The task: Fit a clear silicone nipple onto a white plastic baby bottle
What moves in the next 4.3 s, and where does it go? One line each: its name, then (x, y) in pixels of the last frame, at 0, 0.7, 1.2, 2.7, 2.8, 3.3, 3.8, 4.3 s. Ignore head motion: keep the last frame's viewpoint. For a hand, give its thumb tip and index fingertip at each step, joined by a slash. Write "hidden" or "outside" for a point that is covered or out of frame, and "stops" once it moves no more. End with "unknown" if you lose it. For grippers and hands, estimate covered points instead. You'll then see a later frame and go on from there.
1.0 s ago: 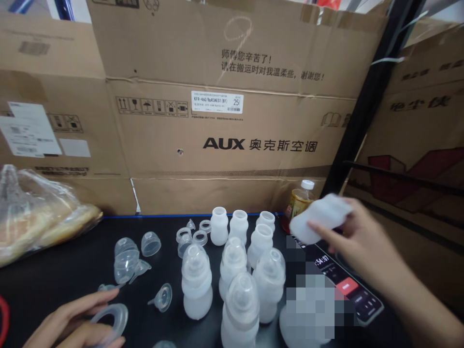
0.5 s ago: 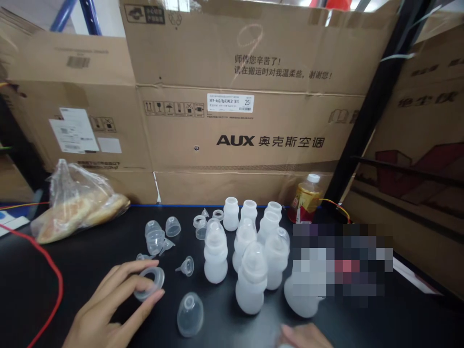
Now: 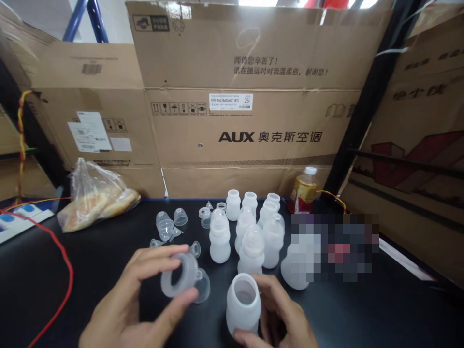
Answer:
translucent screw collar ring: (179, 275) (246, 294) (243, 291) (244, 296) (245, 298) (246, 297) (245, 299) (243, 301)
left hand: (190, 281)/(178, 266) (248, 294)/(250, 287) (247, 293)/(243, 287) (241, 313)/(231, 261) (250, 314)/(243, 262) (241, 318)/(228, 263) (258, 311)/(228, 265) (252, 309)/(233, 277)

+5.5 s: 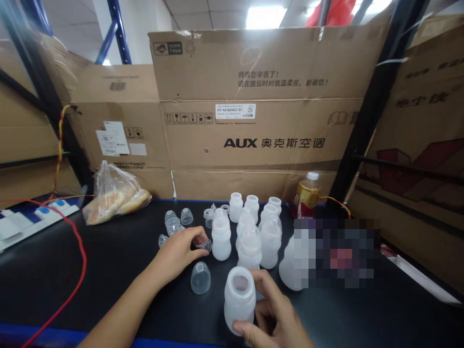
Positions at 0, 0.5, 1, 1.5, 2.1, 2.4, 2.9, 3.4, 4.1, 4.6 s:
clear silicone nipple: (205, 246) (240, 270) (241, 275) (241, 274) (242, 277) (241, 277) (239, 273) (239, 274) (239, 275) (242, 278)
clear dome bottle cap: (200, 278) (200, 278) (200, 278) (200, 278) (202, 276) (202, 265) (241, 269) (242, 267) (241, 272) (243, 276)
left hand: (206, 252)/(205, 246) (241, 279)/(248, 268) (238, 287)/(254, 269) (239, 286)/(244, 256) (202, 277)/(205, 261) (200, 266)/(200, 250) (242, 279)/(247, 249) (243, 282)/(247, 249) (242, 284)/(251, 260) (255, 277)/(254, 261)
right hand: (234, 330)/(233, 285) (231, 328)/(232, 285) (229, 328)/(231, 282) (236, 315)/(251, 266) (241, 314)/(250, 281) (242, 311)/(248, 280) (241, 310)/(249, 276) unknown

